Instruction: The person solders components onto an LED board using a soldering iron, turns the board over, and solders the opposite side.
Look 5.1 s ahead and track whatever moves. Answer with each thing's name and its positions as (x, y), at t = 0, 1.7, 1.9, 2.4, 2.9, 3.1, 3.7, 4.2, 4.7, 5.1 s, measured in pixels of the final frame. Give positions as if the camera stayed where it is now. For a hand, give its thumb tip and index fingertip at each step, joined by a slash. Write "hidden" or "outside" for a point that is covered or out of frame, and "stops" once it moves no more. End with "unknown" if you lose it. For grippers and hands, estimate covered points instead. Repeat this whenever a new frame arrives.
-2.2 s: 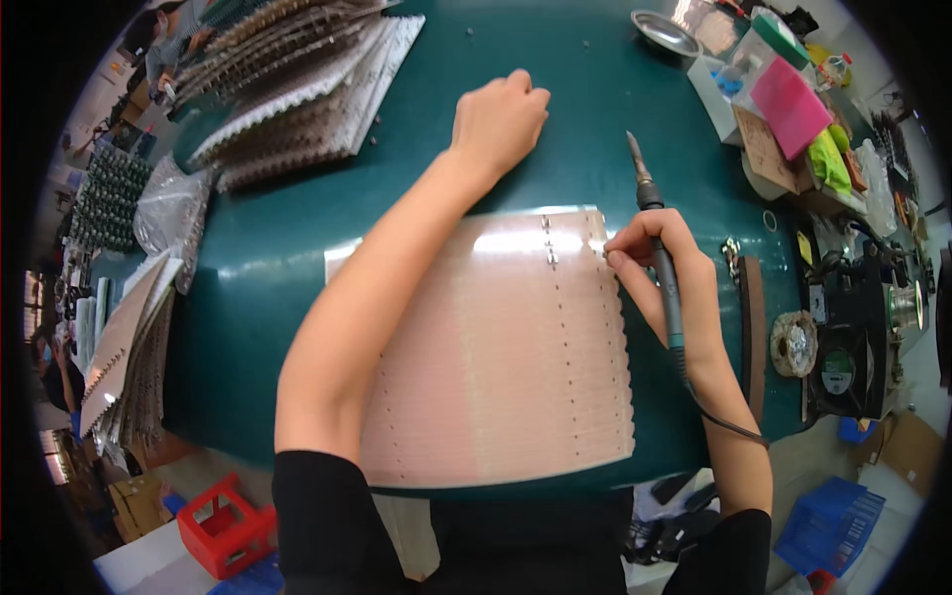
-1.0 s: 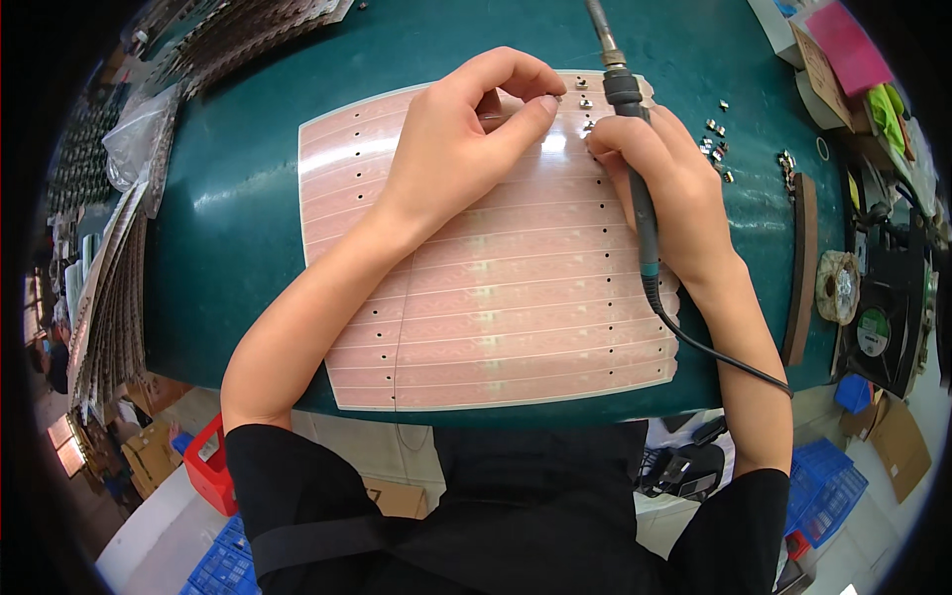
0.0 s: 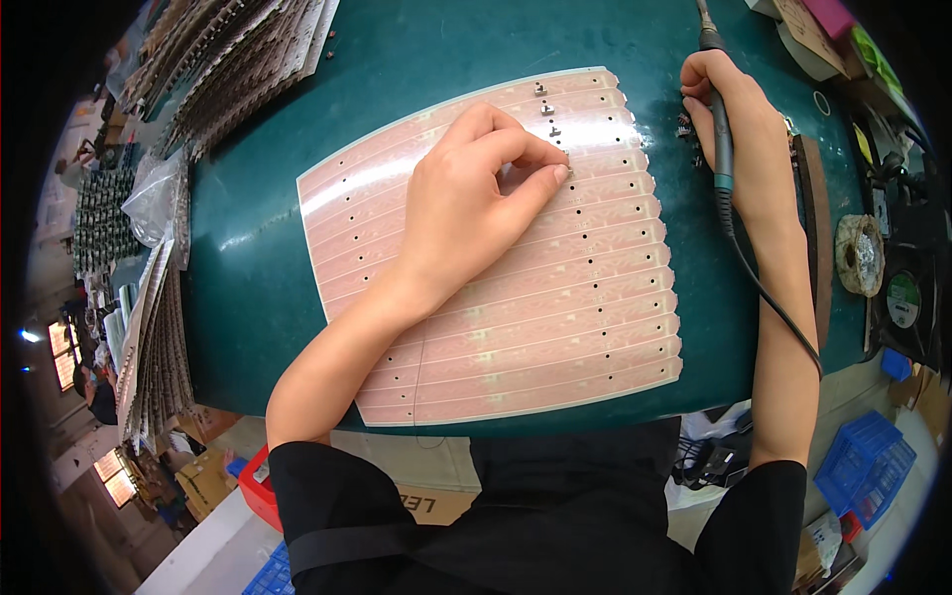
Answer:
soldering iron: (718, 112) (629, 192) (627, 191) (616, 190) (715, 136) (715, 131) (626, 204) (601, 195) (758, 127) (742, 134)
left hand: (556, 176)/(553, 163) (484, 99)/(518, 115) (493, 103)/(525, 121) (506, 103)/(529, 121) (510, 117)/(528, 132) (521, 120)/(529, 129) (559, 158)/(562, 144) (549, 154)/(556, 141) (579, 150)/(576, 144) (578, 137)/(570, 136)
right hand: (695, 96)/(693, 70) (603, 201)/(594, 176) (598, 196)/(588, 178) (600, 208)/(578, 183) (700, 139)/(700, 115) (689, 135)/(690, 111) (603, 222)/(594, 203) (607, 217)/(578, 200) (742, 127)/(728, 125) (729, 149)/(719, 130)

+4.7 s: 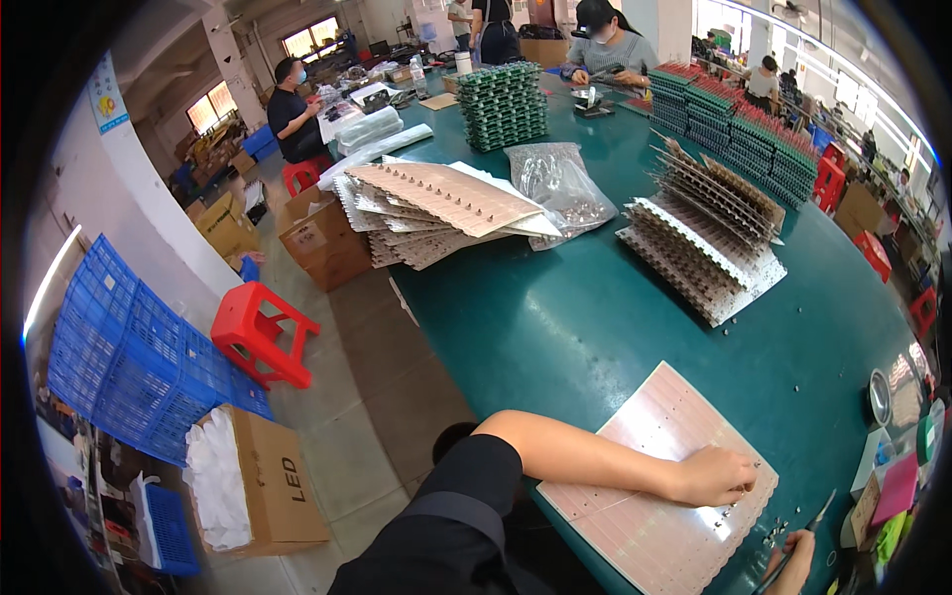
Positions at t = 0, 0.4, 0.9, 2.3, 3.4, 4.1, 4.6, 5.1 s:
soldering iron: (796, 546) (788, 543) (795, 551) (781, 551) (786, 550) (785, 551) (788, 544) (757, 545)
left hand: (736, 495)/(737, 492) (740, 490)/(738, 486) (739, 491)/(738, 487) (718, 524)/(716, 514) (717, 524)/(717, 515) (715, 526)/(715, 514) (715, 525)/(715, 515) (707, 510)/(706, 501)
right hand: (790, 541)/(786, 537) (776, 546)/(782, 535) (789, 544)/(789, 538) (761, 547)/(775, 536) (767, 545)/(779, 536) (761, 547)/(779, 534) (760, 545)/(778, 533) (734, 538)/(750, 531)

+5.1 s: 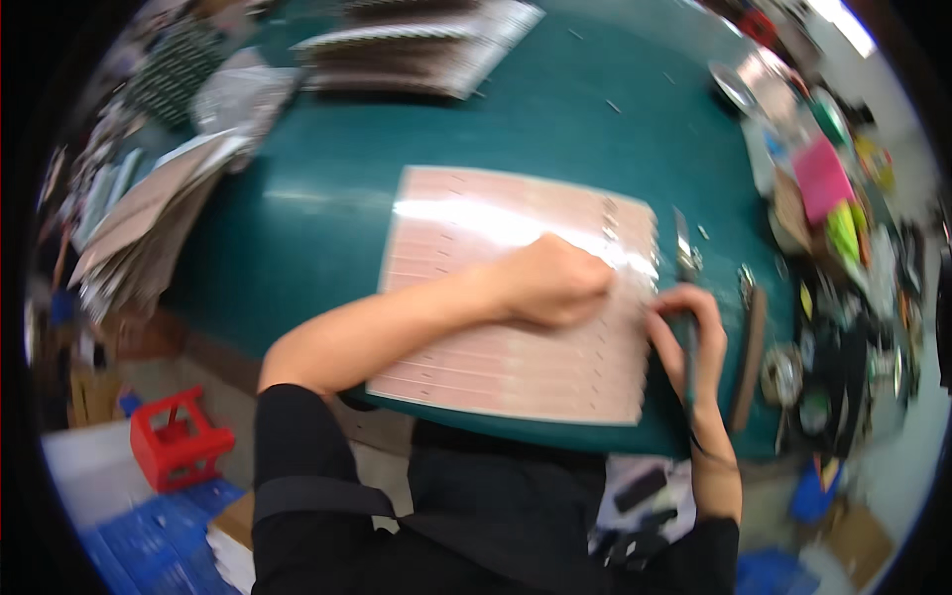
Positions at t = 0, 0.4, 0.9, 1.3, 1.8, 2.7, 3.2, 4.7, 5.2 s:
soldering iron: (689, 312) (659, 327) (654, 321) (695, 322) (723, 305) (728, 304) (678, 302) (731, 302) (724, 306)
thin solder wire: hidden (459, 363) (454, 362) (453, 367) hidden hidden (475, 356) (488, 362) hidden
small silver capacitor: (649, 309) (620, 328) (616, 321) (613, 290) stops
small silver capacitor: hidden hidden hidden hidden hidden hidden (637, 296) (613, 310) (613, 310)
left hand: (599, 300)/(590, 291) (606, 310)/(599, 307) (606, 307)/(597, 304) (599, 310)/(598, 308) (604, 380)/(596, 363) (605, 400)/(615, 378) (598, 252)/(616, 245) (594, 297)/(594, 295) (614, 307)/(602, 302)
right hand: (654, 316)/(668, 301) (628, 332)/(642, 322) (626, 327)/(636, 317) (659, 317)/(674, 320) (706, 303)/(715, 293) (716, 295)/(708, 290) (645, 304)/(656, 288) (711, 294)/(724, 283) (715, 286)/(712, 283)

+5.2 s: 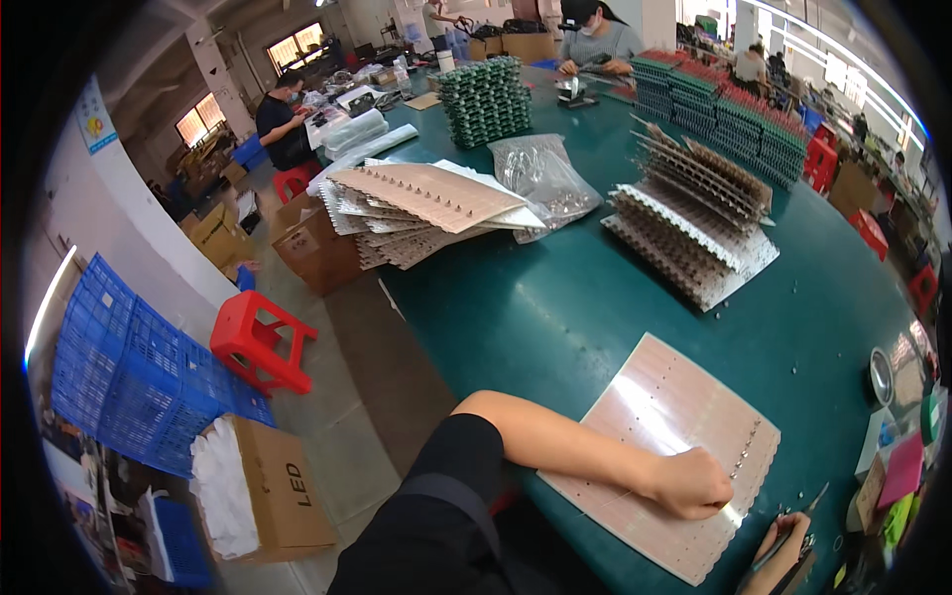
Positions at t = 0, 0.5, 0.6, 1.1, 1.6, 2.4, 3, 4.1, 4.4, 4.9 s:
soldering iron: (784, 537) (775, 535) (768, 527) (728, 529) (727, 522) (791, 513) (769, 549) (714, 540) (719, 543) (716, 534)
right hand: (786, 519)/(784, 516) (766, 521)/(775, 518) (751, 511)/(765, 509) (709, 531)/(723, 520) (706, 529)/(719, 516) (781, 503)/(794, 497) (745, 539)/(758, 536) (700, 538)/(709, 532) (698, 542)/(712, 531) (698, 538)/(708, 522)

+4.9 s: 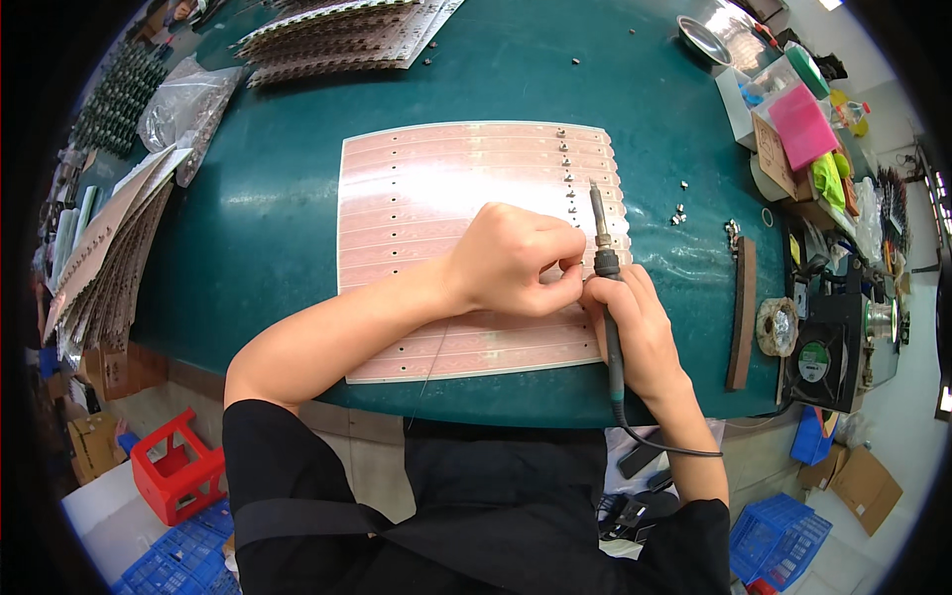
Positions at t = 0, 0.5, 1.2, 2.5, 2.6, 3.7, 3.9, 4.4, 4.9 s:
soldering iron: (610, 295) (689, 292) (690, 235) (638, 315) (636, 314) (725, 255) (688, 229) (724, 241) (733, 247)
left hand: (569, 268)/(556, 267) (567, 282)/(556, 277) (567, 293)/(569, 295) (543, 259)/(531, 263) (544, 257)/(532, 261) (564, 269)/(553, 274) (556, 271)/(545, 271) (581, 269)/(569, 267) (586, 274)/(576, 274)
right hand: (592, 311)/(587, 289) (652, 284)/(665, 273) (677, 232)/(682, 218) (606, 320)/(622, 307) (602, 319)/(616, 308) (697, 246)/(711, 238) (679, 219)/(680, 205) (704, 225)/(713, 213) (705, 232)/(718, 219)

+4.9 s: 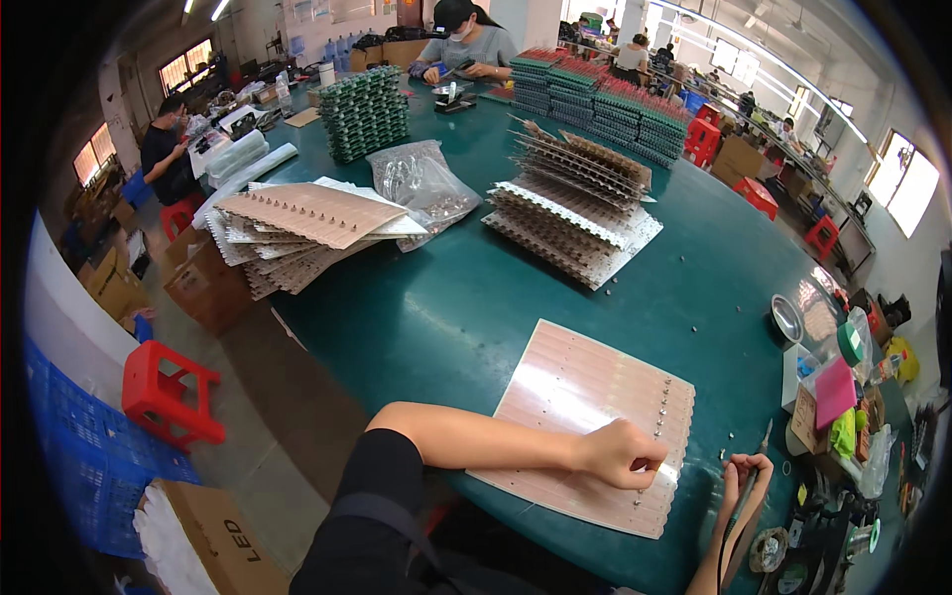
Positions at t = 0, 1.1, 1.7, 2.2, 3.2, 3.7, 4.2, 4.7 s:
soldering iron: (750, 479) (659, 521) (655, 520) (739, 472) (652, 536) (650, 536) (675, 537) (641, 541)
small silver capacitor: hidden (720, 452) (720, 452) (720, 452) (629, 525) (625, 523) (626, 523) hidden
left hand: (650, 471)/(644, 468) (643, 476)/(639, 474) (643, 476)/(641, 475) (639, 478)/(636, 478) (623, 499)/(621, 494) (618, 500)/(616, 495) (619, 502)/(631, 509) (614, 510)/(620, 508)
right hand: (733, 466)/(745, 458) (632, 519)/(645, 513) (633, 520)/(643, 510) (724, 465)/(734, 460) (626, 535)/(639, 527) (629, 533)/(641, 529) (654, 529)/(670, 528) (625, 526)/(638, 518)

